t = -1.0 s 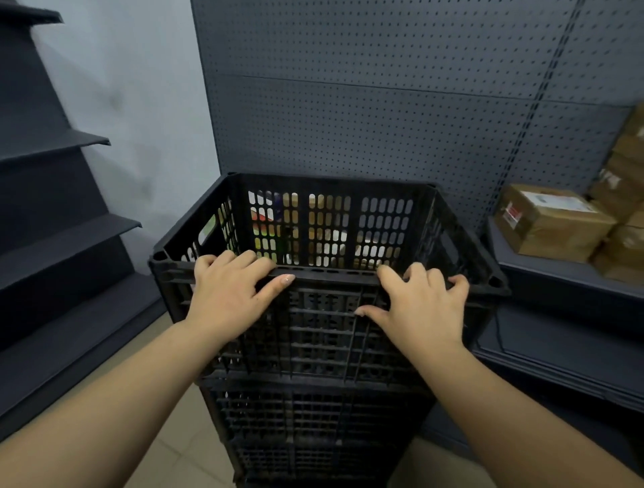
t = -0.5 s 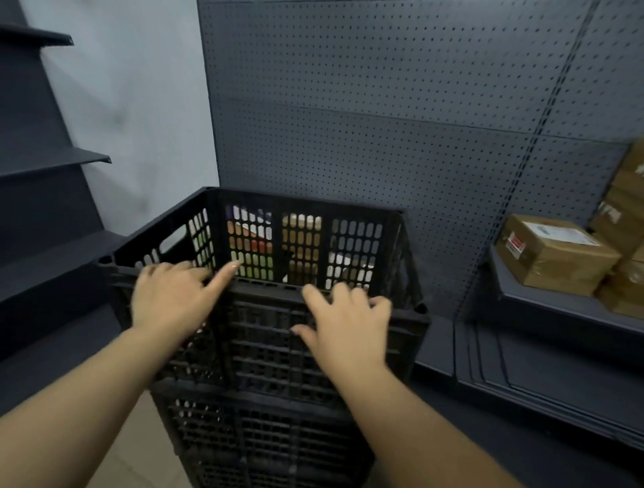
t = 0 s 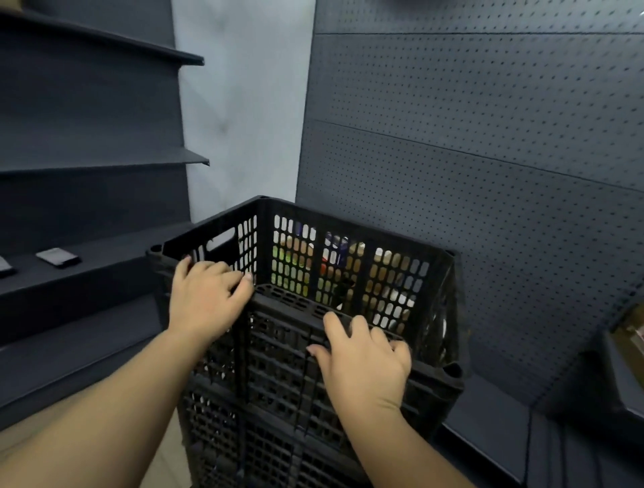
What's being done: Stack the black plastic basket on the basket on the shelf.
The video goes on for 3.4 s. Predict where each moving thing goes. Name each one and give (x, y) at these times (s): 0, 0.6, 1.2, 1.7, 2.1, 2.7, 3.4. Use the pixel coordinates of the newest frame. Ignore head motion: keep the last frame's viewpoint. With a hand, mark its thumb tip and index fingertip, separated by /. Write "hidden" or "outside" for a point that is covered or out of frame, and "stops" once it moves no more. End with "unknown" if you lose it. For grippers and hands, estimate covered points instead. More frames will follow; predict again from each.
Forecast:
stack of black plastic baskets: (297, 352) (275, 332) (238, 306) (207, 297) (207, 271) (219, 272) (108, 278)
left hand: (246, 275)/(242, 295) (247, 272)/(251, 269) (225, 258)/(221, 256) (216, 242)/(224, 241) (219, 224)/(226, 229) (229, 227)/(237, 228) (131, 204)/(154, 215)
right hand: (311, 367)/(331, 338) (318, 353)/(305, 292) (269, 299)/(253, 258) (250, 277)/(240, 239) (244, 262)/(238, 225) (263, 267)/(261, 233) (131, 217)/(166, 215)

